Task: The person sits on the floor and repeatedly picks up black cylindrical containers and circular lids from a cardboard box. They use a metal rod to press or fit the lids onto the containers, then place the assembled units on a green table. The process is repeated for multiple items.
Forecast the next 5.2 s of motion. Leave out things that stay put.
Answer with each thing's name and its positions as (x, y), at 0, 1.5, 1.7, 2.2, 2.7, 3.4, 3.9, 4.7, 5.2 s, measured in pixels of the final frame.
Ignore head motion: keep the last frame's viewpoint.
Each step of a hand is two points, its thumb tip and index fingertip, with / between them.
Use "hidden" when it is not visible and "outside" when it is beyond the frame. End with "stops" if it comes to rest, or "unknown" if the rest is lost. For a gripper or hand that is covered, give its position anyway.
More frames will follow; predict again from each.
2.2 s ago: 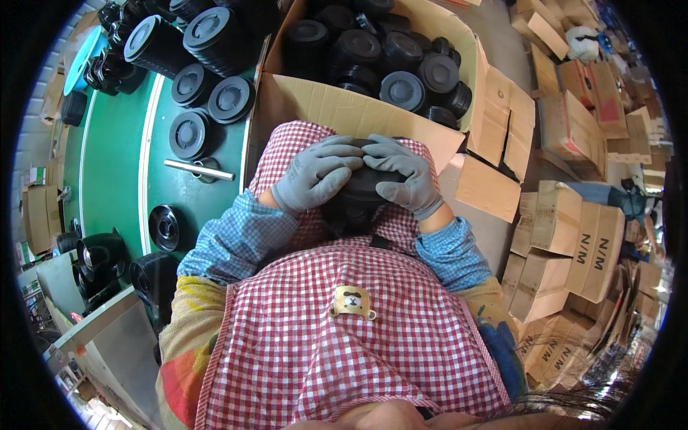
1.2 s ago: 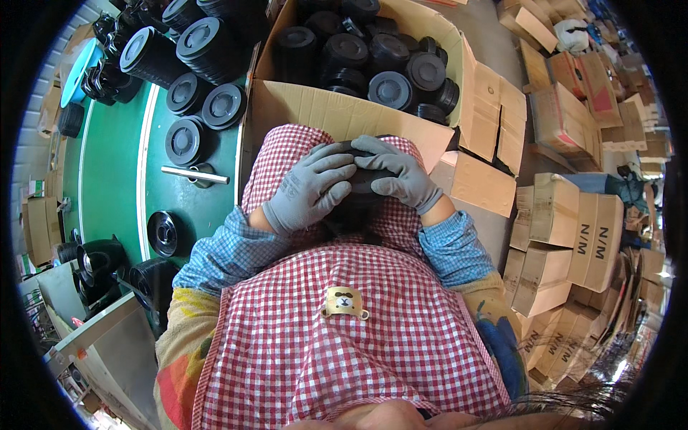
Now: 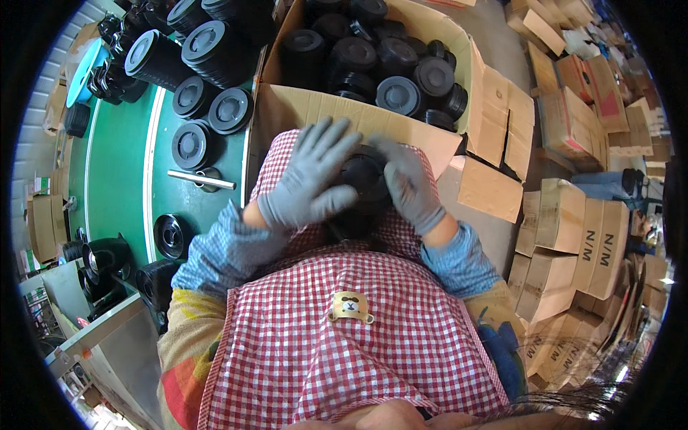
round black lid: (360, 181) (369, 171) (356, 183) hidden hidden (355, 202) (343, 201) (357, 196) (366, 192)
metal T-handle wrench: (203, 180) (203, 180) (203, 180) (203, 180) (203, 180) (203, 180) (234, 147) (363, 179) (370, 176)
left hand: (356, 196)/(355, 134) (361, 140)/(359, 133) (362, 153)/(369, 146) (383, 143)/(377, 138) (393, 162)/(384, 160) (204, 163)/(206, 137) (215, 171)/(202, 165) (341, 224)/(339, 173) (351, 194)/(352, 173)
right hand: (379, 170)/(371, 143) (330, 253)/(294, 191) (367, 216)/(336, 167) (338, 225)/(310, 205) (343, 220)/(314, 208) (373, 225)/(349, 177) (334, 176)/(316, 110) (376, 163)/(343, 156) (381, 196)/(341, 151)

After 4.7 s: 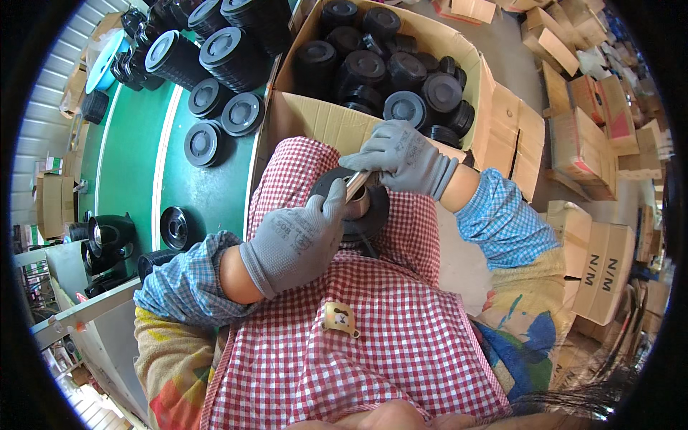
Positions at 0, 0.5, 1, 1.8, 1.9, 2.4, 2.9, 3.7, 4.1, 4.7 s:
black thermos jug: (353, 231) (353, 231) (353, 231) (353, 231) (353, 231) (353, 231) (353, 231) (353, 231) (353, 231) (321, 187)
round black lid: (349, 204) (359, 201) (347, 178) (341, 178) (345, 173) (349, 184) (362, 188) (347, 182) (357, 182) hidden
metal T-handle wrench: (356, 188) (365, 186) (359, 167) (354, 161) (360, 155) (349, 187) (365, 175) (357, 171) (371, 150) (407, 146)
left hand: (334, 230)/(335, 182) (345, 202)/(349, 183) (339, 126)/(339, 108) (412, 243)/(409, 231) (393, 247)/(391, 236) (306, 174)/(318, 134) (352, 202)/(344, 191) (339, 173)/(352, 162) (345, 124)/(352, 103) (290, 219)/(291, 202)
right hand: (374, 174)/(341, 165) (376, 207)/(341, 160) (391, 156)/(352, 132) (331, 137)/(338, 156) (358, 131)/(359, 152) (375, 192)/(378, 157) (376, 188)/(375, 163) (360, 184)/(360, 167) (385, 169)/(387, 149) (421, 172)/(425, 138)

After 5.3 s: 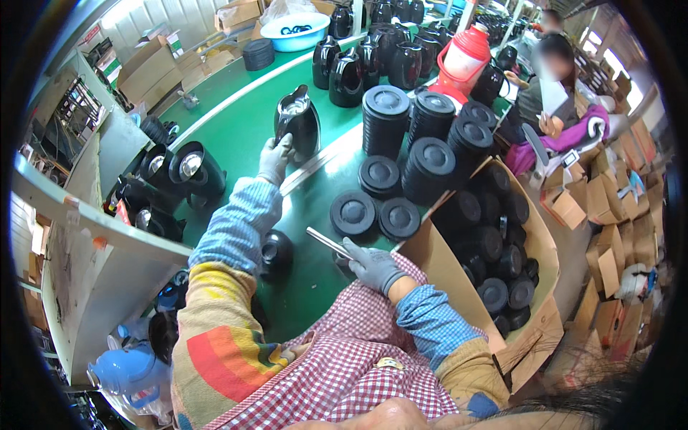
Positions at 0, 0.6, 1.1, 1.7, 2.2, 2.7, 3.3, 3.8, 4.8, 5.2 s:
black thermos jug: (297, 126) (310, 86) stops
black thermos jug: (198, 174) (198, 174) (198, 172) (448, 316) (435, 354) (435, 354) (429, 364) (431, 358) (433, 359) (449, 368)
round black lid: (353, 213) (353, 213) (353, 213) (353, 213) (353, 213) (351, 186) (454, 355) (457, 344) (458, 342) (467, 353)
left hand: (288, 134)/(286, 139) (304, 111)/(287, 103) (207, 185)/(201, 171) (442, 349)/(451, 330) (412, 263)/(411, 243) (340, 199)/(345, 180) (446, 335)/(450, 340) (457, 331)/(459, 332) (445, 340)/(451, 335) (449, 367)/(475, 325)
right hand: (351, 264)/(345, 238) (447, 297)/(451, 281) (454, 306)/(457, 291) (471, 310)/(480, 283) (470, 335)/(471, 319) (492, 326)/(495, 313) (463, 352)/(453, 346) (465, 343)/(458, 340) (447, 357)/(454, 341) (471, 341)/(473, 323)

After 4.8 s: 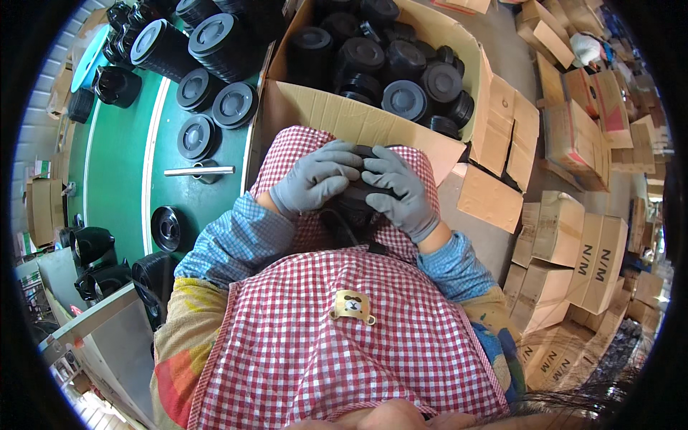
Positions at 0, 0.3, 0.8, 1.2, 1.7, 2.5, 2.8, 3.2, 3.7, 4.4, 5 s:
black thermos jug: (350, 216) (370, 218) (355, 213) (348, 215) (352, 214) (346, 217) (357, 210) (347, 217) (346, 215) (352, 219) (356, 223)
round black lid: (359, 180) (372, 187) (364, 179) (361, 175) (360, 172) (355, 177) (362, 173) (352, 184) (348, 179) (372, 168) (359, 190)
left hand: (344, 187)/(356, 175) (365, 217)/(368, 146) (348, 186)/(358, 150) (360, 189)/(365, 155) (366, 183)/(368, 153) (347, 173)/(361, 156) (323, 162)/(339, 122) (345, 163)/(362, 156) (336, 153)/(348, 129) (389, 145)/(387, 139) (378, 162)/(389, 150)
right hand: (367, 204)/(364, 180) (381, 168)/(368, 145) (365, 215)/(368, 151) (364, 206)/(367, 155) (374, 185)/(372, 150) (355, 196)/(365, 169) (399, 154)/(381, 128) (367, 189)/(365, 149) (368, 210)/(363, 149) (329, 244)/(294, 197) (375, 211)/(343, 170)

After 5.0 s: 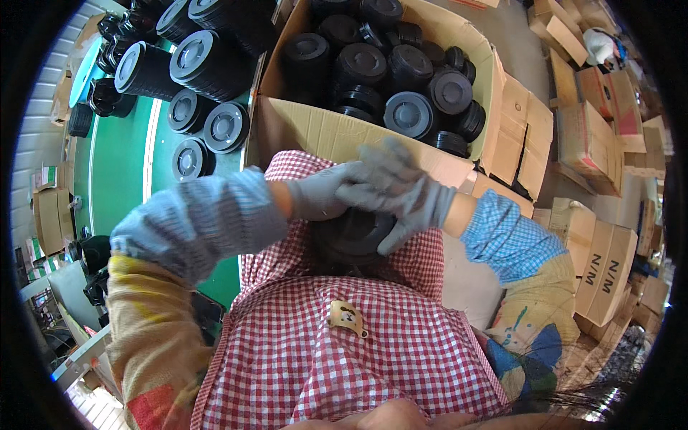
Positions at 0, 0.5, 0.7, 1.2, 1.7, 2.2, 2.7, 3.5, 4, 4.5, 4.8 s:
metal T-handle wrench: (187, 213) (187, 213) (187, 213) (187, 213) (198, 189) (295, 324) (352, 274) (367, 242) (378, 237) (365, 226) (337, 197)
black thermos jug: (351, 256) (345, 257) (345, 261) (345, 272) (344, 248) (353, 249) stops
round black lid: (354, 227) (349, 238) (348, 244) (347, 261) (345, 235) (339, 259) (356, 242) (357, 230) (361, 230) (356, 232) (334, 223)
left hand: (375, 196)/(388, 180) (369, 210)/(384, 199) (384, 188)/(376, 177) (344, 237)/(366, 220) (189, 191)/(185, 182) (289, 250)/(278, 229) (337, 252)/(328, 236) (344, 262)/(343, 242) (338, 251)/(344, 230) (324, 216)/(337, 207) (333, 182)/(344, 168)
right hand: (369, 250)/(336, 209) (361, 253)/(325, 226) (329, 270)/(299, 239) (362, 290)/(347, 221) (361, 236)/(352, 184) (358, 245)/(337, 193) (389, 218)/(371, 192) (391, 190)/(375, 178) (387, 228)/(361, 194) (389, 243)/(359, 198) (338, 264)/(323, 203)

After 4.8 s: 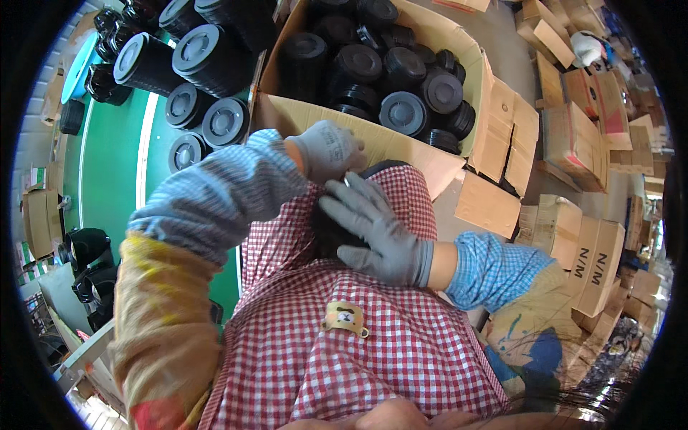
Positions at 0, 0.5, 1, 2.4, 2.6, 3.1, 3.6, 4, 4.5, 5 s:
metal T-handle wrench: (348, 184) (347, 186) (366, 201) (349, 194) (347, 205) (356, 171) (435, 130) (324, 99) (237, 188) (259, 190)
black thermos jug: (333, 233) (333, 233) (333, 233) (333, 233) (333, 233) (333, 233) (335, 204) (167, 165) (99, 135) (104, 106)
round black lid: (337, 215) (340, 212) (349, 209) (356, 210) (358, 212) (359, 198) (337, 170) hidden hidden hidden
left hand: (332, 177)/(343, 163) (418, 269)/(427, 247) (420, 267)/(418, 256) (346, 227)/(338, 207) (330, 222)/(341, 196) (330, 171)/(345, 139) (308, 239)/(314, 235) (166, 212)/(158, 204) (109, 143)/(107, 146) (109, 131)/(100, 134)
right hand: (345, 253)/(329, 193) (413, 153)/(347, 165) (331, 165)/(333, 173) (371, 205)/(368, 175) (361, 217)/(366, 186) (385, 182)/(381, 149) (441, 166)/(438, 151) (329, 137)/(328, 109) (231, 187)/(212, 167) (382, 171)/(382, 154)

